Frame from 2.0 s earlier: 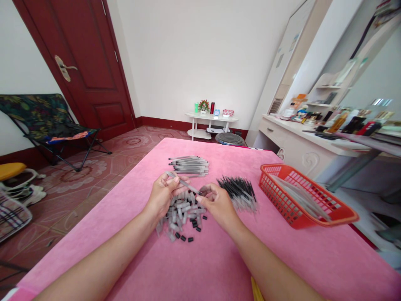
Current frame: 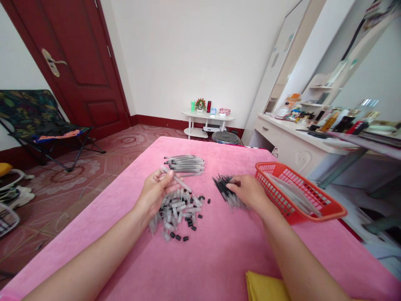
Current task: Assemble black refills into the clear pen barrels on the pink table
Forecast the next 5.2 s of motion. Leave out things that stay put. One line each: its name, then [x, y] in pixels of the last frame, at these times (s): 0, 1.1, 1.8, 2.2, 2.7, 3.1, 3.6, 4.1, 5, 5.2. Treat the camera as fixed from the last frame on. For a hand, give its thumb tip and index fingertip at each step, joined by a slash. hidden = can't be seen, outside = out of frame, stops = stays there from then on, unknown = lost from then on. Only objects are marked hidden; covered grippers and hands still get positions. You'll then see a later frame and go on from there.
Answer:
clear pen barrel: hidden [183, 176] [181, 176] [186, 163] [181, 179] [175, 178] [171, 175] [172, 175] [191, 184] [190, 184]
clear pen cap: hidden hidden hidden [197, 176] [188, 201] [188, 191] [185, 190] [188, 197] hidden hidden
left hand: [175, 173]/[174, 173] [160, 168]/[167, 172] [151, 169]/[159, 174] [161, 169]/[164, 170] [186, 185]/[192, 179] [185, 184]/[186, 184] [182, 182]/[183, 180] [182, 181]/[181, 180] [182, 190]/[187, 187] [178, 188]/[185, 183]

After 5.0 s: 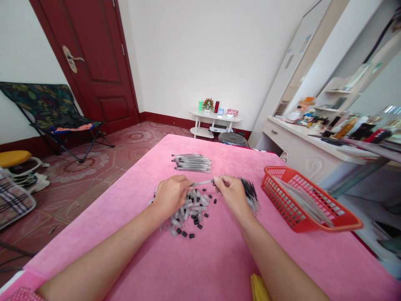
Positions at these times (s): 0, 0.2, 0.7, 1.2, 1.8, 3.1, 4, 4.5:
clear pen barrel: [200, 183] [199, 183] [198, 184] [198, 186] [197, 187] [197, 190] [182, 175] [182, 173]
left hand: [191, 188]/[195, 185] [186, 186]/[193, 181] [185, 184]/[191, 182] [185, 186]/[192, 184] [185, 185]/[191, 184] [184, 186]/[191, 188] [180, 166]/[175, 154] [179, 166]/[175, 160]
right hand: [215, 177]/[215, 188] [213, 183]/[213, 187] [212, 187]/[211, 184] [212, 188]/[211, 191] [211, 189]/[210, 194] [210, 193]/[209, 197] [215, 201]/[214, 206] unknown

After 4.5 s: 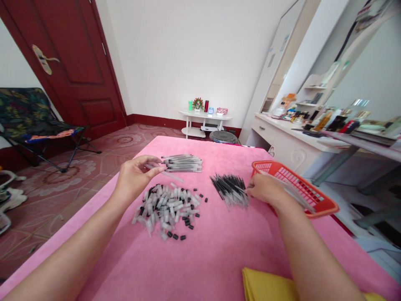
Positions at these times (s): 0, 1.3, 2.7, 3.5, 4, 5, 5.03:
clear pen barrel: [168, 175] [283, 170] hidden hidden hidden hidden hidden
clear pen barrel: hidden [183, 171] [182, 176] [184, 168] [177, 181] [186, 178] [187, 179]
clear pen cap: hidden hidden hidden [195, 183] [187, 205] hidden hidden
left hand: [165, 167]/[161, 162] [148, 172]/[149, 171] [150, 171]/[153, 172] [163, 171]/[167, 167] [181, 185]/[184, 183] stops

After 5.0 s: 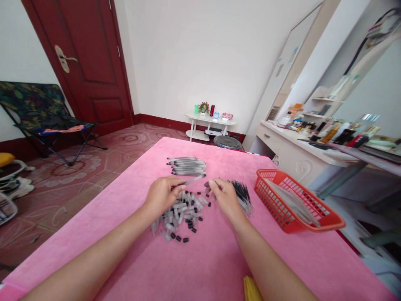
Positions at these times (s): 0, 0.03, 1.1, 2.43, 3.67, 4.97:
clear pen barrel: [192, 181] [193, 182] [192, 191] [190, 187] [195, 189] [172, 176]
black pen refill: hidden hidden hidden hidden [209, 183] [240, 193]
left hand: [186, 186]/[190, 184] [185, 187]/[190, 184] [180, 190]/[186, 191] [177, 189]/[183, 189] [192, 197]/[194, 198] [178, 174]/[178, 175]
right hand: [209, 182]/[205, 190] [210, 180]/[206, 189] [207, 191]/[207, 192] [211, 191]/[209, 192] [210, 181]/[207, 181] [243, 196]/[245, 198]

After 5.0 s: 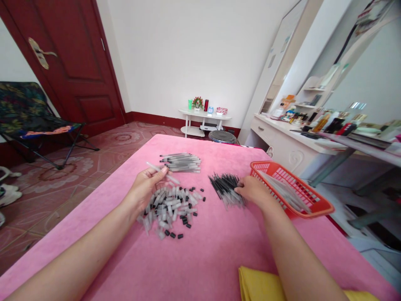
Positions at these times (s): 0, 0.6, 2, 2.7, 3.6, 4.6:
clear pen barrel: [163, 173] [165, 175] [168, 178] [167, 178] [235, 161] hidden
left hand: [169, 171]/[169, 171] [172, 173]/[172, 175] [174, 174]/[174, 177] [174, 176]/[174, 178] [155, 169]/[156, 172] [153, 171]/[155, 174]
right hand: [237, 189]/[239, 191] [219, 190]/[217, 175] [230, 188]/[234, 189] [224, 191]/[230, 191] [238, 171]/[232, 164] unknown

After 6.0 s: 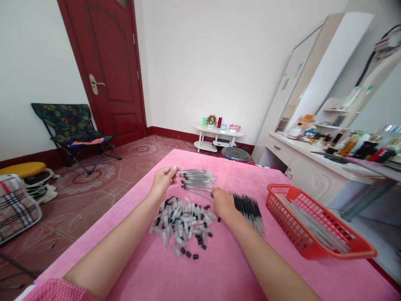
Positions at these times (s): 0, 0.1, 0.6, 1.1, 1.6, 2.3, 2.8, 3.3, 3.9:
clear pen barrel: [199, 194] [200, 194] [206, 176] [207, 179] [187, 168] [214, 181] [214, 186] [212, 187] [211, 190]
left hand: [178, 167]/[180, 170] [183, 157]/[184, 159] [206, 172]/[206, 172] [209, 178]/[208, 177] [195, 169]/[195, 171] [211, 187]/[212, 184] [208, 184]/[213, 183] [205, 185]/[209, 186] [204, 186]/[208, 187]
right hand: [216, 199]/[213, 196] [215, 199]/[212, 197] [213, 190]/[212, 192] [212, 189]/[212, 196] [214, 199]/[213, 199] [226, 180]/[223, 186] [225, 184]/[227, 192] [224, 187]/[225, 191] [223, 191]/[222, 191]

